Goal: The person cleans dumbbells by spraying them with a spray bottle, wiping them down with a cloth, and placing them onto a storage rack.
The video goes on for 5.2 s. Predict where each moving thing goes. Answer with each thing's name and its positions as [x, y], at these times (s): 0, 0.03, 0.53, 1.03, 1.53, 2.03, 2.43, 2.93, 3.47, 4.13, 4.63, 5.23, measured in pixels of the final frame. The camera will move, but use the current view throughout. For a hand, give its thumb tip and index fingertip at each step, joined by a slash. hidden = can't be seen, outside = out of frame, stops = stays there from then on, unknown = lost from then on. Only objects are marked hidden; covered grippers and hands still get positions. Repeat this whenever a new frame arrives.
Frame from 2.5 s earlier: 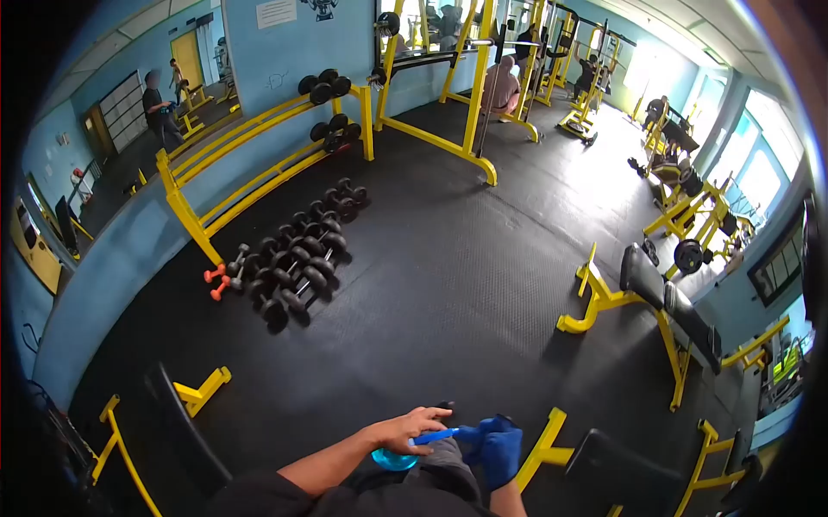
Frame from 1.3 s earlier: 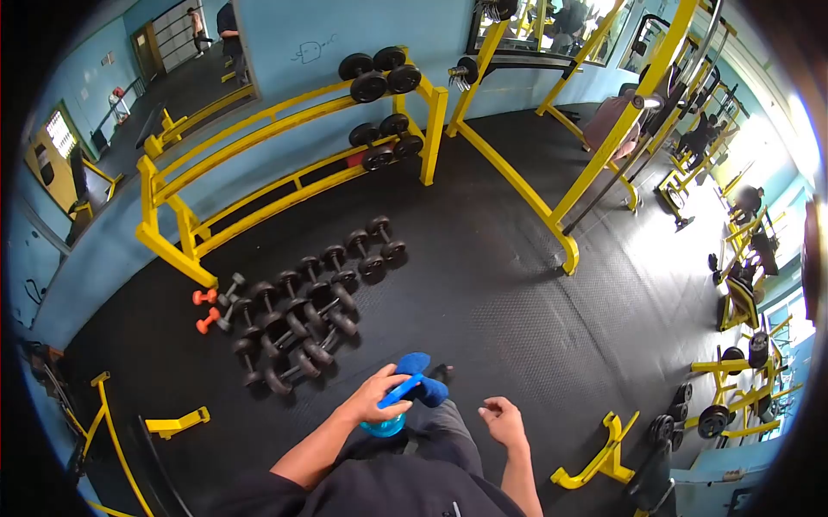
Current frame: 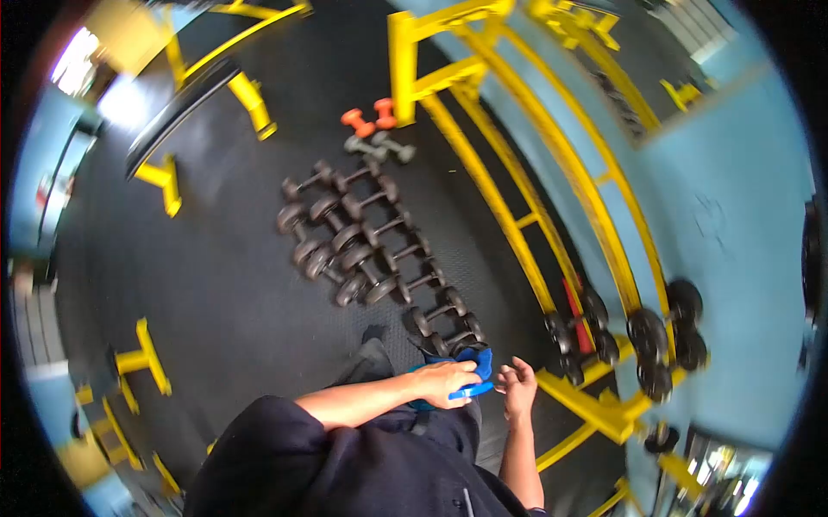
teal spray bottle with blue trigger: [446, 394] [447, 391] [381, 369] [315, 326] [313, 354] [305, 374] [317, 381] [354, 401] [348, 397] [389, 408] [452, 422] [448, 414]
blue and grey cloth: [474, 362] [473, 354] [390, 329] [323, 305] [330, 330] [336, 350] [341, 366] [382, 387] [373, 374] [419, 400] [495, 452] [495, 382]
large black dumbbell: [333, 275] [333, 275] [333, 275] [331, 273] [337, 279] [334, 319] [391, 369] [480, 379] [476, 387] stops
left hand: [464, 401]/[475, 383] [467, 395]/[475, 377] [396, 359]/[397, 343] [332, 324]/[335, 312] [324, 350]/[331, 344] [324, 371]/[330, 372] [335, 383]/[336, 378] [364, 401]/[369, 394] [362, 395]/[363, 385] [401, 429]/[418, 419] [462, 417]/[465, 409] [458, 411]/[460, 399]
right hand: [504, 370]/[512, 360] [501, 361]/[508, 351] [413, 321]/[419, 315] [329, 277]/[339, 267] [331, 280]/[336, 277] [333, 325]/[334, 326] [388, 365]/[389, 360] [480, 375]/[481, 373] [476, 386]/[478, 385] [420, 410]/[406, 399] [502, 458]/[500, 453] [487, 389]/[499, 383]

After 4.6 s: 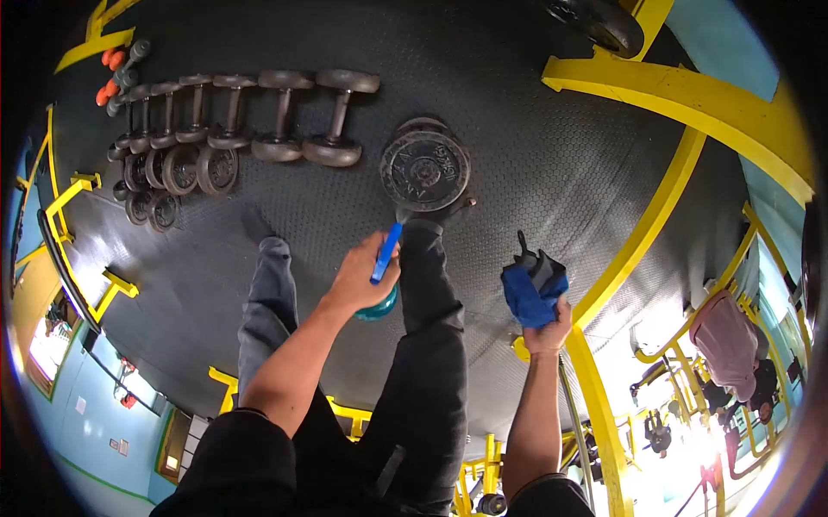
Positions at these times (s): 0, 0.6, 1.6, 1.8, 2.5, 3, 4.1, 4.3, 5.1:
teal spray bottle with blue trigger: [378, 292] [348, 290] [345, 268] [301, 272] [255, 220] [292, 251] [267, 198] [287, 228] [299, 264]
blue and grey cloth: [533, 287] [433, 138] [450, 205] [488, 173] [485, 201] [482, 224] [436, 148] [414, 172] [393, 240]
large black dumbbell: [424, 168] [424, 168] [424, 168] [424, 168] [424, 168] [424, 168] [427, 177] [411, 200] [389, 214]
left hand: [396, 265]/[395, 243] [365, 268]/[362, 235] [364, 236]/[357, 204] [311, 235]/[292, 209] [288, 217]/[267, 199] [299, 218]/[282, 192] [303, 186]/[287, 160] [297, 194]/[279, 174] [297, 226]/[280, 210]
right hand: [555, 298]/[547, 284] [423, 164]/[444, 134] [403, 223]/[402, 199] [499, 163]/[500, 164] [358, 129]/[366, 128] [436, 233]/[446, 232] [409, 166]/[411, 138] [404, 205]/[407, 169] [365, 265]/[363, 241]

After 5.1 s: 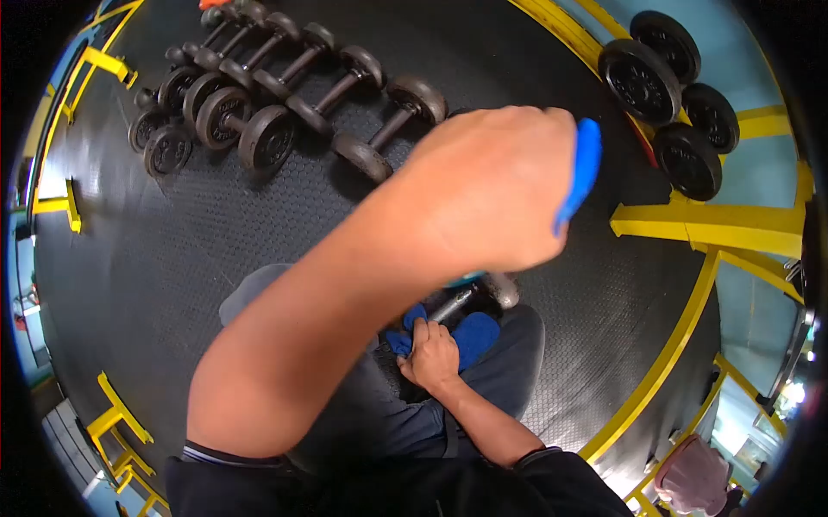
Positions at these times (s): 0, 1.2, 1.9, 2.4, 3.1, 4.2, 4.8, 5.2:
teal spray bottle with blue trigger: [466, 277] [393, 211] [397, 218] [388, 227] [384, 222] [424, 298] [404, 213] [394, 233]
blue and grey cloth: [459, 336] hidden hidden hidden hidden [520, 296] [508, 211] [528, 227]
large black dumbbell: [453, 306] hidden hidden [432, 379] [436, 361] [452, 320] [446, 294] [500, 257]
left hand: [537, 201]/[537, 158] [526, 226]/[535, 186] [531, 226]/[537, 198] [529, 257]/[539, 226] [531, 265]/[534, 216] [484, 307]/[489, 283] [485, 242]/[486, 226] [460, 255]/[464, 249]
right hand: [403, 359]/[418, 326] [428, 330]/[426, 318] [391, 273]/[394, 259] [436, 317]/[440, 301] [483, 321]/[495, 303] [491, 315]/[531, 299] [487, 264]/[510, 226] [524, 255]/[557, 226]

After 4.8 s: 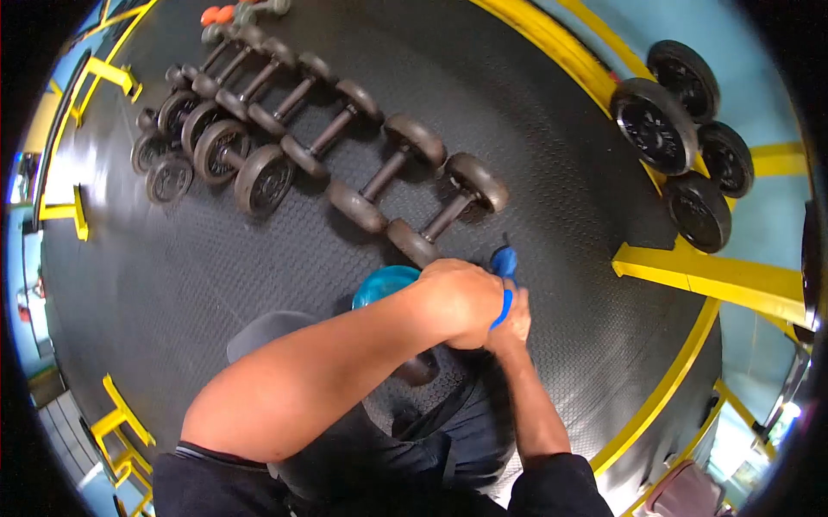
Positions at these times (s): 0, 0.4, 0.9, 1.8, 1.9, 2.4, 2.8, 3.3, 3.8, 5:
teal spray bottle with blue trigger: [388, 291] [382, 301] [391, 364] [399, 364] [397, 342] [363, 326] [362, 325] [361, 311] [370, 294] [461, 305]
blue and grey cloth: [503, 264] [522, 282] [519, 342] [470, 290] [490, 316] [525, 262] [469, 244] [475, 248] [560, 327] [545, 334]
large black dumbbell: [433, 352] [488, 320] stops
left hand: [467, 324]/[470, 304] [444, 329]/[449, 319] [438, 369]/[441, 353] [460, 359]/[465, 344] [459, 361]/[461, 342] [429, 370]/[437, 347] [424, 372]/[427, 350] [438, 353]/[447, 324] [444, 346]/[453, 315] [518, 290]/[525, 257]
right hand: [479, 316]/[504, 280] [516, 309]/[552, 282] [526, 352]/[523, 348] [508, 303]/[495, 290] [509, 314]/[503, 304] [498, 303]/[515, 277] [466, 291]/[473, 276] [461, 291]/[467, 275] [565, 349]/[572, 330] [558, 330]/[550, 332]

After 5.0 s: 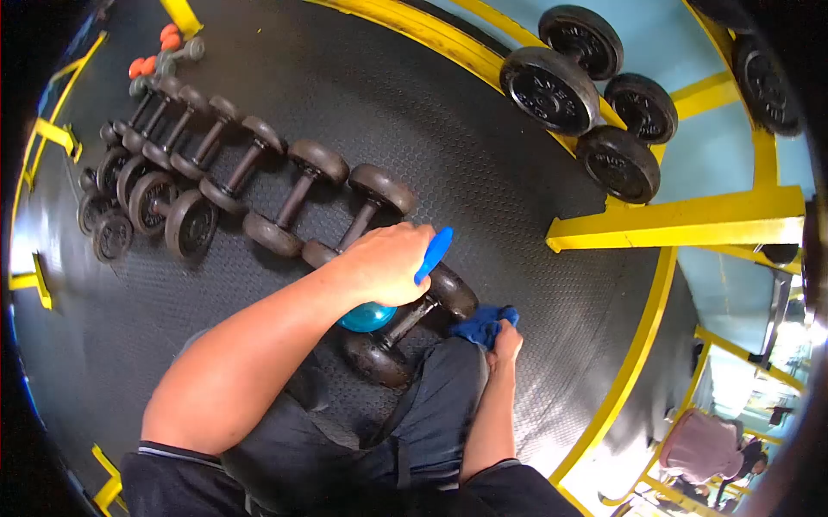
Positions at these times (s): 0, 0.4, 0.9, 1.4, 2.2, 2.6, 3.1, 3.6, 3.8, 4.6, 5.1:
teal spray bottle with blue trigger: [371, 308] [412, 262] [431, 228] [440, 220] [433, 227] [433, 227] [433, 227] [434, 229] [434, 229] [444, 243] [374, 412]
blue and grey cloth: [485, 324] [451, 331] [452, 330] [455, 330] [446, 380] [455, 400] [512, 348] [459, 363] [484, 352] [528, 403] [515, 423]
large black dumbbell: [410, 323] [419, 320] [424, 318] [426, 319] [417, 344] [439, 351] [440, 334] stops
left hand: [418, 281]/[421, 247] [454, 245]/[439, 239] [454, 227]/[442, 207] [441, 232]/[431, 202] [425, 309]/[413, 311] [432, 332]/[419, 315] [433, 288]/[428, 299] [431, 262]/[427, 197] [425, 267]/[427, 202] [459, 251]/[448, 219] [405, 408]/[422, 373]
right hand: [498, 317]/[491, 322] [467, 289]/[458, 300] [468, 289]/[460, 296] [468, 291]/[459, 299] [450, 355]/[452, 344] [443, 385]/[467, 360] [497, 360]/[534, 332] [431, 412]/[436, 377] [453, 381]/[467, 353] [532, 427]/[533, 387] [527, 420]/[534, 403]

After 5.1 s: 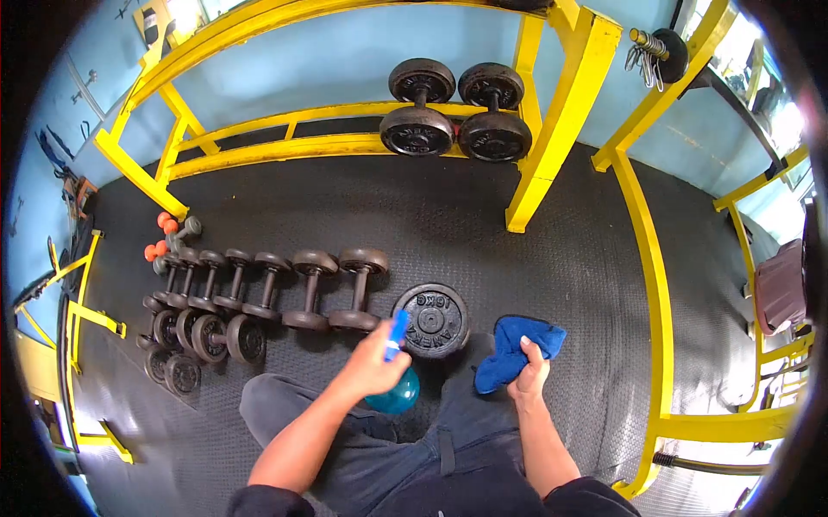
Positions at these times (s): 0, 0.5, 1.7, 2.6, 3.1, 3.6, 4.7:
teal spray bottle with blue trigger: [392, 379] [403, 395] [341, 370] [334, 357] [335, 350] [334, 351] [338, 332]
blue and grey cloth: [519, 352] [501, 354] [437, 305] [409, 263] [420, 335] [446, 340] [418, 272]
left hand: [402, 357]/[402, 329] [425, 362]/[418, 342] [348, 324]/[339, 294] [324, 306]/[309, 279] [330, 304]/[323, 283] [339, 308]/[331, 281] [321, 283]/[307, 256]
right hand: [523, 342]/[528, 330] [488, 345]/[498, 340] [400, 327]/[421, 301] [396, 284]/[419, 283] [424, 386]/[426, 373] [451, 350]/[448, 325] [380, 339]/[390, 328]

